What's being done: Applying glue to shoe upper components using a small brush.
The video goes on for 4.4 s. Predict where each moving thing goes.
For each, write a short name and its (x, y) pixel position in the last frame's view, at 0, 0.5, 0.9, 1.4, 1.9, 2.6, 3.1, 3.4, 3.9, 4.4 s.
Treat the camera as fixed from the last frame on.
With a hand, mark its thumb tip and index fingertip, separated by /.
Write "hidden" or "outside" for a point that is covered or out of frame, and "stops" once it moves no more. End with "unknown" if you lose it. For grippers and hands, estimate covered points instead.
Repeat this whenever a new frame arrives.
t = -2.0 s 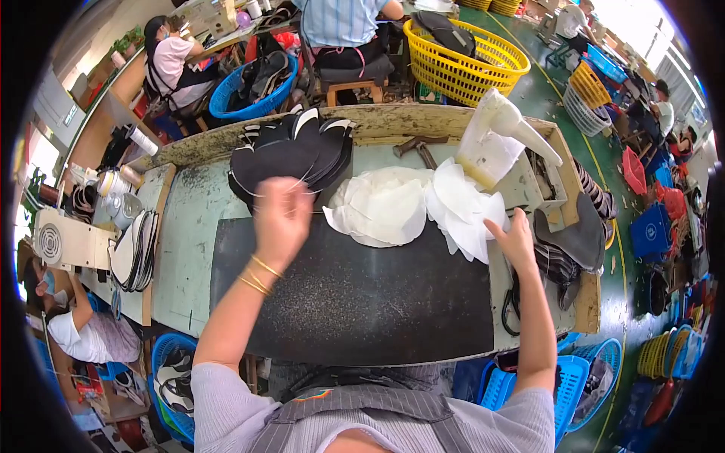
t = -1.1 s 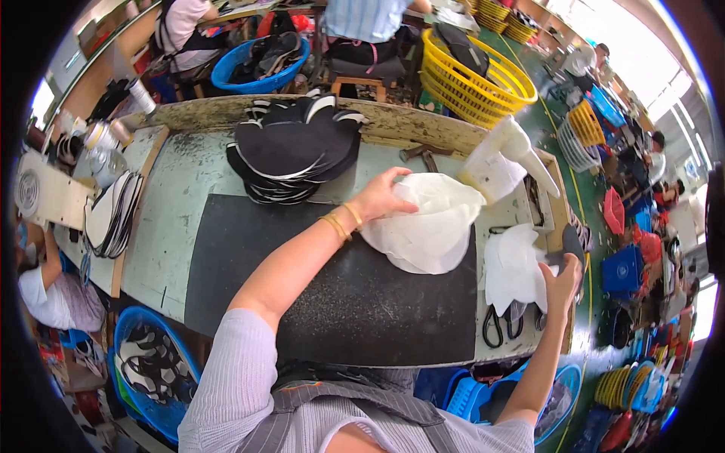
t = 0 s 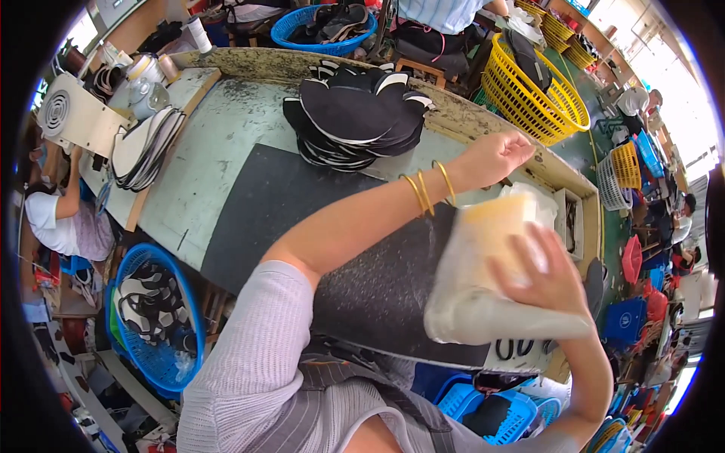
white plastic glue dispenser: (481, 266) (467, 238) (472, 230) (475, 223) stops
translucent cone-shaped cap: (515, 320) (482, 271) (481, 408) (532, 225) (532, 211) (532, 191) stops
bunch of black shoe uppers: (358, 109) (358, 109) (358, 109) (356, 112) (361, 113) (371, 112) (363, 130) (375, 174) (325, 247) (301, 283)
left hand: (532, 161)/(524, 159) (524, 212)/(514, 207) (519, 206)/(523, 198) (319, 100)/(291, 98) (340, 103)/(318, 91) (348, 103)/(346, 106) (339, 135)/(339, 115) (322, 195)/(329, 155) (292, 259)/(285, 211) (290, 262)/(302, 246)
right hand: (511, 276)/(501, 259) (462, 269)/(475, 259) (456, 424)/(479, 432) (553, 229)/(571, 227) (375, 202)/(392, 193) (522, 196)/(554, 202) (393, 150)/(404, 148) (395, 203)/(424, 177) (356, 269)/(387, 231) (452, 346)/(489, 317)

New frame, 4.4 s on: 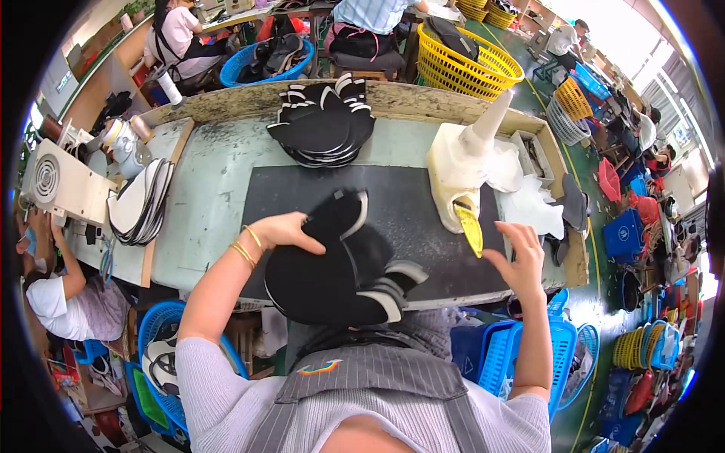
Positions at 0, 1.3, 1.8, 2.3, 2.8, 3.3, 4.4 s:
yellow glue brush: (470, 230) (499, 208) (429, 217) (384, 208) (388, 223) (383, 210) (392, 220)
left hand: (321, 246)/(325, 233) (352, 315)/(367, 267) (360, 314)/(364, 274) (355, 316)/(362, 276) (357, 316)/(362, 277) (347, 307)/(364, 286) (343, 306)/(360, 286)
right hand: (480, 261)/(497, 225) (508, 196)/(506, 192) (439, 200)/(430, 199) (375, 197)/(376, 198) (379, 223)/(380, 222) (381, 207)/(380, 203) (384, 216)/(386, 215)

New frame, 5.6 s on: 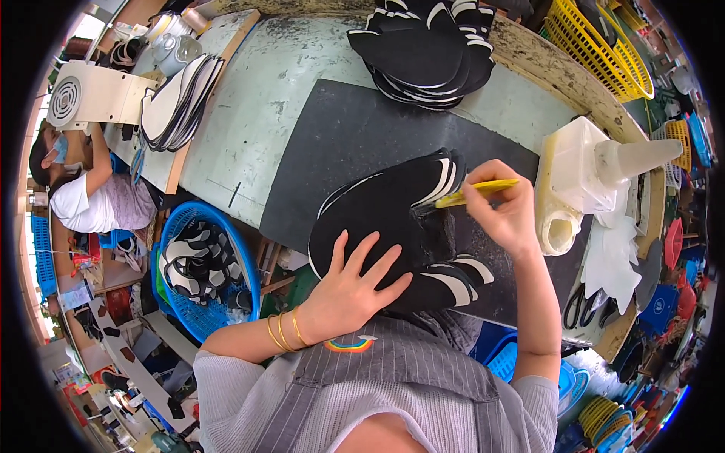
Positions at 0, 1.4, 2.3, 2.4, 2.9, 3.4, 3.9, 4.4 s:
yellow glue brush: (470, 194) (552, 263) (552, 263) (552, 263) (552, 263) (552, 263) hidden hidden
black shoe upper with white trim: (389, 232) (389, 232) (407, 246) (407, 247) (239, 151) (285, 178) (305, 197) (301, 195)
small black fabric patch: hidden hidden (532, 403) (536, 402) (584, 358) (433, 204) (301, 153) (303, 158)
left hand: (379, 297)/(403, 277) (326, 256)/(366, 234) (364, 291)/(386, 272) (367, 295)/(389, 277) (214, 206)/(204, 178) (312, 214)/(304, 200) (278, 158)/(281, 165) (280, 164)/(279, 172)
right hand: (459, 191)/(466, 190) (526, 373)/(527, 376) (533, 404)/(534, 406) (537, 404)/(537, 406) (578, 370)/(589, 368) (456, 224)/(456, 201) (317, 140)/(329, 145) (323, 152)/(335, 155)

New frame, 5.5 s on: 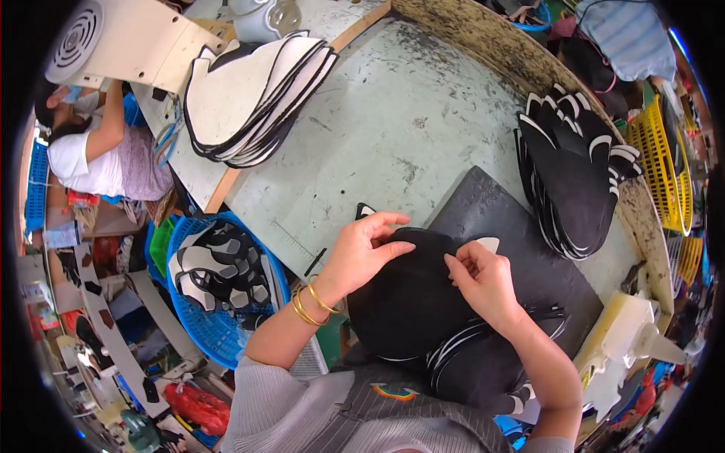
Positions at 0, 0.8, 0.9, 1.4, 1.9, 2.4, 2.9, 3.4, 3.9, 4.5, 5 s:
black shoe upper with white trim: (410, 300) (420, 291) (422, 290) (421, 274) (455, 317) (449, 321) stops
small black fabric patch: (424, 254) (475, 247) (501, 234) (497, 217) (532, 243) (467, 276) (469, 272) stops
left hand: (409, 249)/(406, 225) (397, 279)/(387, 245) (390, 280)/(382, 259) (403, 259)/(403, 248) (427, 311)/(433, 302) (429, 305)/(428, 296) (423, 304)/(444, 282) (427, 304)/(449, 269) (439, 308)/(458, 266) (430, 276)/(438, 271) (436, 265)/(443, 258)
right hand: (450, 260)/(457, 265) (499, 259)/(504, 253) (521, 250)/(523, 243) (518, 228)/(518, 225) (553, 256)/(549, 252) (489, 276)/(486, 283) (485, 278)/(483, 282) (484, 285)/(490, 289) (484, 279)/(497, 284) (490, 304)/(490, 291) (495, 287)/(492, 277)

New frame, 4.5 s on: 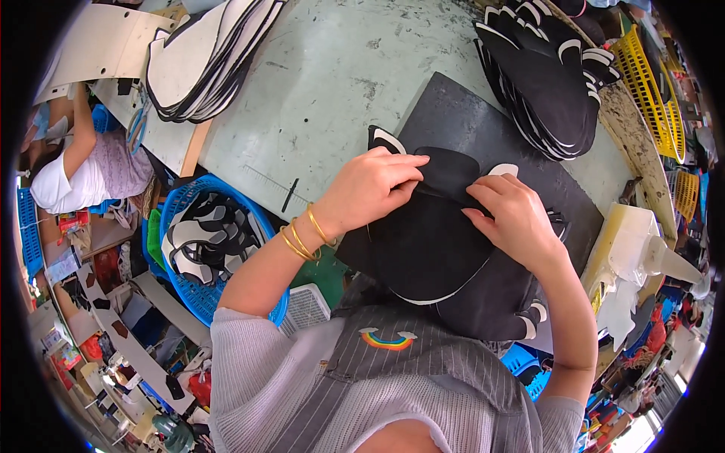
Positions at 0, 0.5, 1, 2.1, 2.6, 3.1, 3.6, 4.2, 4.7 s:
yellow glue brush: (596, 300) (596, 300) (596, 300) (596, 300) (596, 300) (596, 300) (596, 300) (607, 305) (630, 319)
black shoe upper with white trim: (431, 238) (431, 238) (431, 238) (428, 230) (428, 224) (415, 215) (419, 54) (362, 74) (362, 74)
small black fabric patch: (446, 174) (442, 171) (443, 171) (446, 173) (432, 167) (417, 161) (396, 105) (364, 35) (364, 35)
left hand: (408, 187)/(415, 180) (412, 173)/(419, 166) (407, 184)/(415, 180) (431, 175)/(432, 144) (417, 165)/(415, 158) (410, 181)/(415, 174) (491, 107)/(493, 47) (459, 339)/(503, 302) (463, 332)/(517, 289)
right hand: (479, 211)/(476, 195) (480, 191)/(475, 180) (476, 206)/(466, 193) (469, 180)/(483, 146) (458, 171)/(458, 161) (440, 186)/(441, 181) (610, 348)/(617, 341) (604, 310)/(610, 301) (640, 323)/(639, 314)

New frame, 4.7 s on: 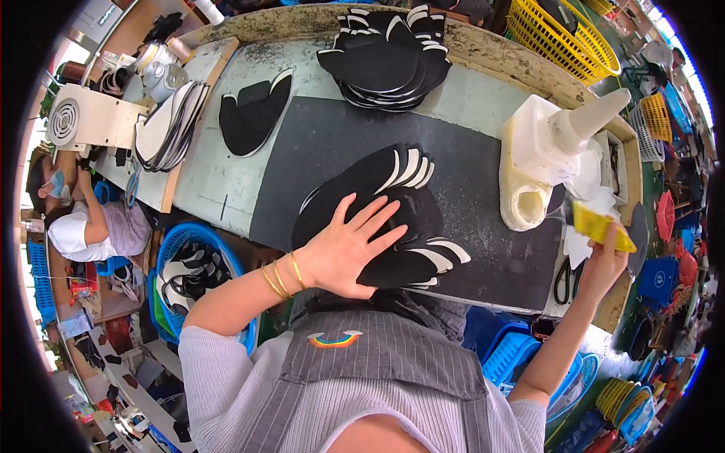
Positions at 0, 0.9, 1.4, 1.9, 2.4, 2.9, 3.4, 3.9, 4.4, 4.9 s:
yellow glue brush: (600, 228) (446, 187) (434, 185) (404, 180) (415, 209) (430, 174) (438, 195) (480, 183) (430, 167) (411, 175)
left hand: (370, 288)/(401, 227) (369, 291)/(398, 242) (366, 291)/(392, 249) (362, 295)/(387, 261) (363, 294)/(383, 268) (357, 295)/(379, 272) (352, 292)/(380, 270) (354, 293)/(377, 271) (356, 297)/(376, 274) (356, 287)/(378, 263)
right hand: (617, 225)/(612, 218) (443, 182)/(445, 185) (432, 174)/(433, 175) (399, 166)/(404, 174) (405, 196)/(413, 198) (423, 164)/(425, 167) (425, 192)/(431, 195) (479, 169)/(480, 173) (422, 156)/(430, 161) (398, 160)/(408, 166)

